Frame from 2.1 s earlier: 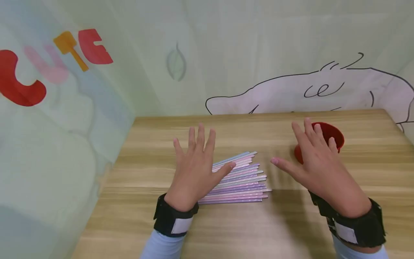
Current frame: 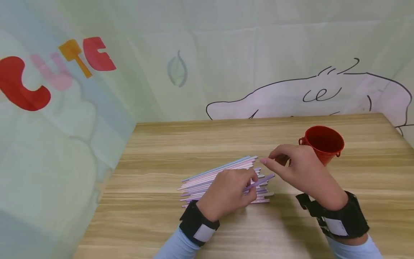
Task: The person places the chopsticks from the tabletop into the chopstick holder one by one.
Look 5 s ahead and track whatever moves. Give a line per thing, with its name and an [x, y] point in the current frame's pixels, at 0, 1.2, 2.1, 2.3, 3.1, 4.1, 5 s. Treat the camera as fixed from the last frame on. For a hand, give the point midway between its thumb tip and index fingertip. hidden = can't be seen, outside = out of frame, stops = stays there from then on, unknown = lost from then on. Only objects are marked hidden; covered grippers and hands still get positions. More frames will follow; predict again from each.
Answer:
purple chopstick: [238, 193] [259, 168] [298, 146] [311, 140] [355, 130] [350, 140] [337, 154]
left hand: [246, 184] [250, 167] [254, 173] [255, 175] [255, 187] [238, 198] [235, 196]
right hand: [256, 163] [255, 159] [313, 127] [327, 121] [389, 108] [361, 111] [358, 113]

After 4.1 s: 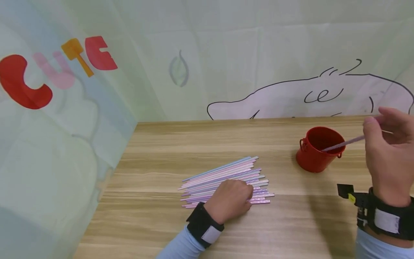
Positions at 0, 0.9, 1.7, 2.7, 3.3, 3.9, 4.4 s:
purple chopstick: [353, 141] [341, 156] stops
pink chopstick: [228, 204] [228, 204] [233, 208] [249, 195] [255, 189] [258, 175] [260, 170]
left hand: [238, 198] [236, 197] [240, 201] [255, 190] [256, 182] [253, 171] [254, 170]
right hand: [363, 112] [360, 114] [324, 121] [299, 131] [289, 135] [268, 149] [259, 160]

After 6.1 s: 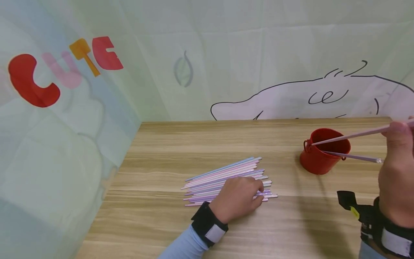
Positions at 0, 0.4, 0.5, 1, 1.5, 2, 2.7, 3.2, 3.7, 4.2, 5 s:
pink chopstick: [359, 135] [362, 134] [360, 134] [364, 142] [366, 151] [364, 146] stops
pink chopstick: [228, 202] [228, 202] [228, 202] [228, 202] [227, 203] [228, 205] [249, 199] [252, 197] [258, 190] [266, 181] [279, 174]
left hand: [253, 191] [248, 196] [247, 197] [245, 199] [241, 198] [242, 200] [262, 189] [266, 185] [266, 176] stops
right hand: [387, 120] [382, 119] [381, 117] [376, 119] [386, 121] [365, 124] [324, 133] [306, 139] [284, 151] [268, 167] [284, 162]

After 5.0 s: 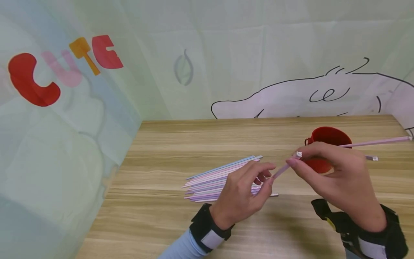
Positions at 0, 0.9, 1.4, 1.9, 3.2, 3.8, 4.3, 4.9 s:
pink chopstick: [279, 173] [320, 145] [344, 137] [360, 134] [341, 153] [341, 153] hidden hidden
pale pink chopstick: hidden hidden [237, 198] [237, 198] [237, 198] [238, 205] [247, 204] [256, 200]
left hand: [265, 173] [263, 176] [265, 185] [261, 191] [246, 195] [247, 195] [254, 196] [261, 194]
right hand: [285, 161] [338, 130] [366, 125] [377, 120] [366, 120] [346, 127] [334, 129] [325, 131]

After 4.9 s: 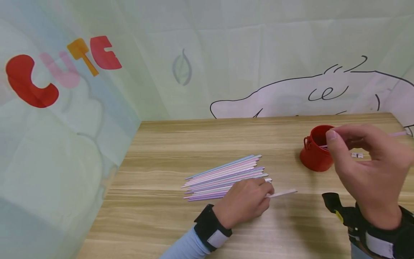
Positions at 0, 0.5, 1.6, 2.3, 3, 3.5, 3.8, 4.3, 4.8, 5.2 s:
pale pink chopstick: [256, 199] [262, 195] [273, 178] [272, 171] [282, 163] [322, 142] [336, 138] [355, 134] [353, 136] [340, 152]
left hand: [261, 193] [264, 189] [263, 178] [263, 173] [262, 175] [261, 180] [257, 183] [244, 191] [240, 191] [240, 192]
right hand: [323, 129] [316, 133] [284, 152] [271, 167] [287, 151] [327, 127] [350, 120] [371, 114] [361, 113] [361, 115]

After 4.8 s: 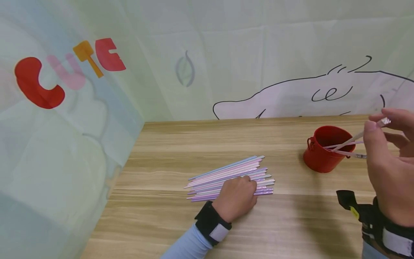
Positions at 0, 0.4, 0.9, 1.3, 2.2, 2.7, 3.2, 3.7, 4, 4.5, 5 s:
pale pink chopstick: [357, 137] [344, 152] [344, 152] [344, 152] hidden hidden hidden hidden hidden hidden hidden
purple chopstick: [232, 196] [232, 196] [232, 196] [233, 197] [240, 194] [257, 188] [267, 178] [270, 176] [279, 175] [298, 157] [319, 143]
left hand: [243, 192] [243, 192] [241, 190] [240, 191] [248, 187] [261, 181] [263, 175] [264, 174] [264, 175] [264, 176] [265, 181]
right hand: [366, 113] [366, 115] [353, 121] [344, 124] [321, 133] [301, 145] [283, 157] [270, 167] [280, 162] [304, 141] [332, 127]

